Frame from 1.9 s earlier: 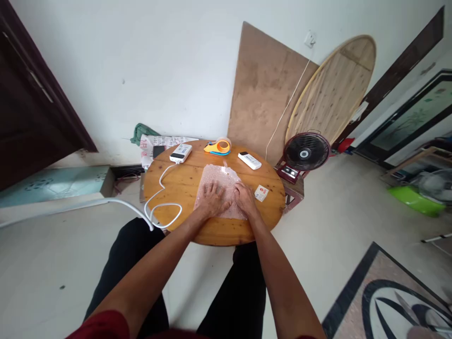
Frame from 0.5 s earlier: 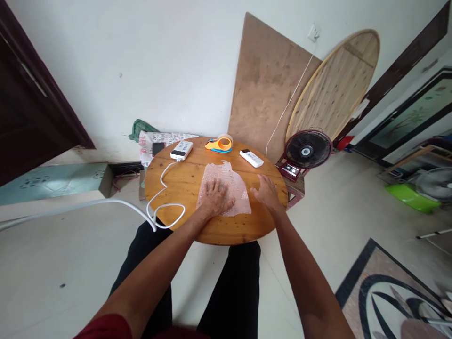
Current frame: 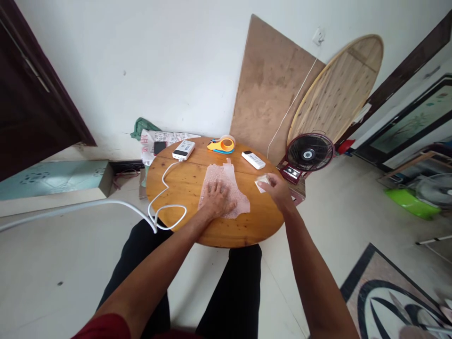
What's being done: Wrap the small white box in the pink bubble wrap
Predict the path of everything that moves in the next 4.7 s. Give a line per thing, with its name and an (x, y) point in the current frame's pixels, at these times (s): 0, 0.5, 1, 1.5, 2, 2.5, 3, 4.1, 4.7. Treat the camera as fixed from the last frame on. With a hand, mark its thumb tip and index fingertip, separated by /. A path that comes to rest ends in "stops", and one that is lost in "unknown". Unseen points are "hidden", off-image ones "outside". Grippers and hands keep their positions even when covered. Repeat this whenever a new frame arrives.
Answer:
small white box: (262, 183) (222, 185) (237, 190) (233, 189) (228, 191) stops
left hand: (234, 204)/(228, 187) (233, 203)/(228, 187) (220, 193)/(221, 182) (217, 192)/(220, 181) (217, 190)/(219, 181) (217, 192)/(219, 182) (221, 189)/(221, 183) (226, 196)/(228, 181) (224, 194)/(226, 180)
right hand: (258, 183)/(260, 181) (217, 182)/(219, 185) (233, 194)/(236, 188) (231, 197)/(228, 183) (232, 199)/(227, 185) (234, 197)/(232, 180) (241, 193)/(241, 188) (244, 188)/(244, 187) (245, 189)/(243, 187)

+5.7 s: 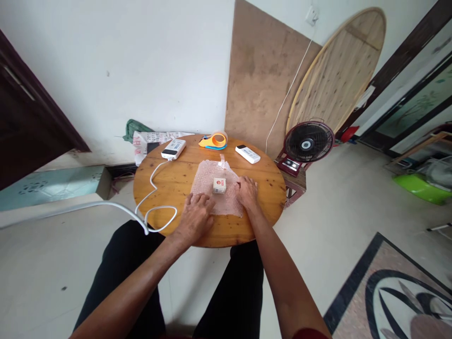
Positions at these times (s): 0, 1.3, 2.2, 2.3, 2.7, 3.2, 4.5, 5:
pink bubble wrap sheet: (217, 188) (220, 182) (216, 178) (216, 178) (221, 181) stops
left hand: (208, 215)/(215, 206) (213, 185)/(214, 188) (214, 180)/(216, 179) (214, 180)/(216, 179) (216, 180)/(219, 183) (217, 180)/(219, 183) (216, 181)/(219, 179) (216, 181)/(220, 178)
right hand: (239, 185)/(237, 183) (239, 184)/(237, 183) (222, 182)/(220, 173) (221, 181)/(220, 178) (228, 185)/(227, 184) (230, 184)/(231, 186) (223, 182)/(220, 179) (226, 181)/(219, 180)

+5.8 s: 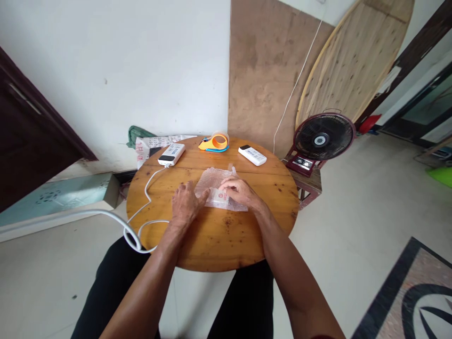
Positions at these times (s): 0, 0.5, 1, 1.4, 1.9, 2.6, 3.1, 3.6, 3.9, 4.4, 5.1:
left hand: (207, 189)/(192, 183) (207, 191)/(194, 186) (214, 190)/(213, 191) (222, 195)/(223, 190) (223, 202)/(226, 197) (222, 198)/(226, 197) (222, 200)/(228, 197) (224, 200)/(229, 195) (225, 200)/(229, 197) (223, 200)/(227, 190) (223, 194)/(222, 191)
right hand: (226, 190)/(219, 192) (227, 190)/(219, 191) (226, 190)/(219, 191) (226, 190)/(222, 192) (230, 185)/(227, 188) (232, 188)/(230, 187) (239, 195)/(242, 198) (240, 195)/(242, 195) (235, 191)/(241, 180) (229, 186)/(238, 174) (226, 194)/(222, 182)

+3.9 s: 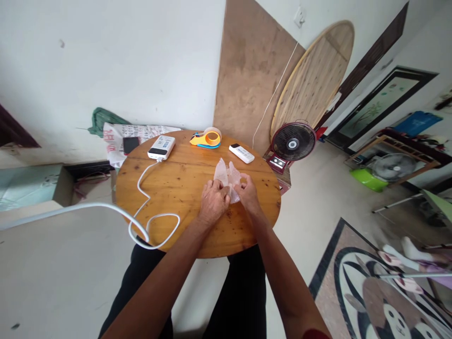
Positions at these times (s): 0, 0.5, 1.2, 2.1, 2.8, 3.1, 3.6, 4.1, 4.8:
right hand: (235, 186)/(238, 176) (230, 182)/(236, 171) (230, 188)/(224, 178) (235, 188)/(234, 177) (234, 190)/(234, 184) (227, 183)/(227, 182) (234, 172)/(233, 176) (232, 175)/(230, 177) (227, 183)/(222, 180)

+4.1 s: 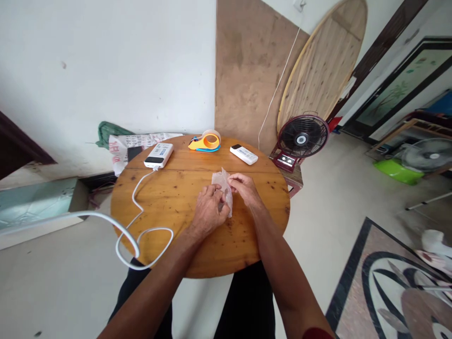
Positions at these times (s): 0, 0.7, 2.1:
left hand: (224, 204)/(225, 201) (224, 204)/(230, 193) (223, 204)/(229, 199)
right hand: (230, 181)/(229, 182) (225, 189)/(221, 186) (223, 180)/(228, 181)

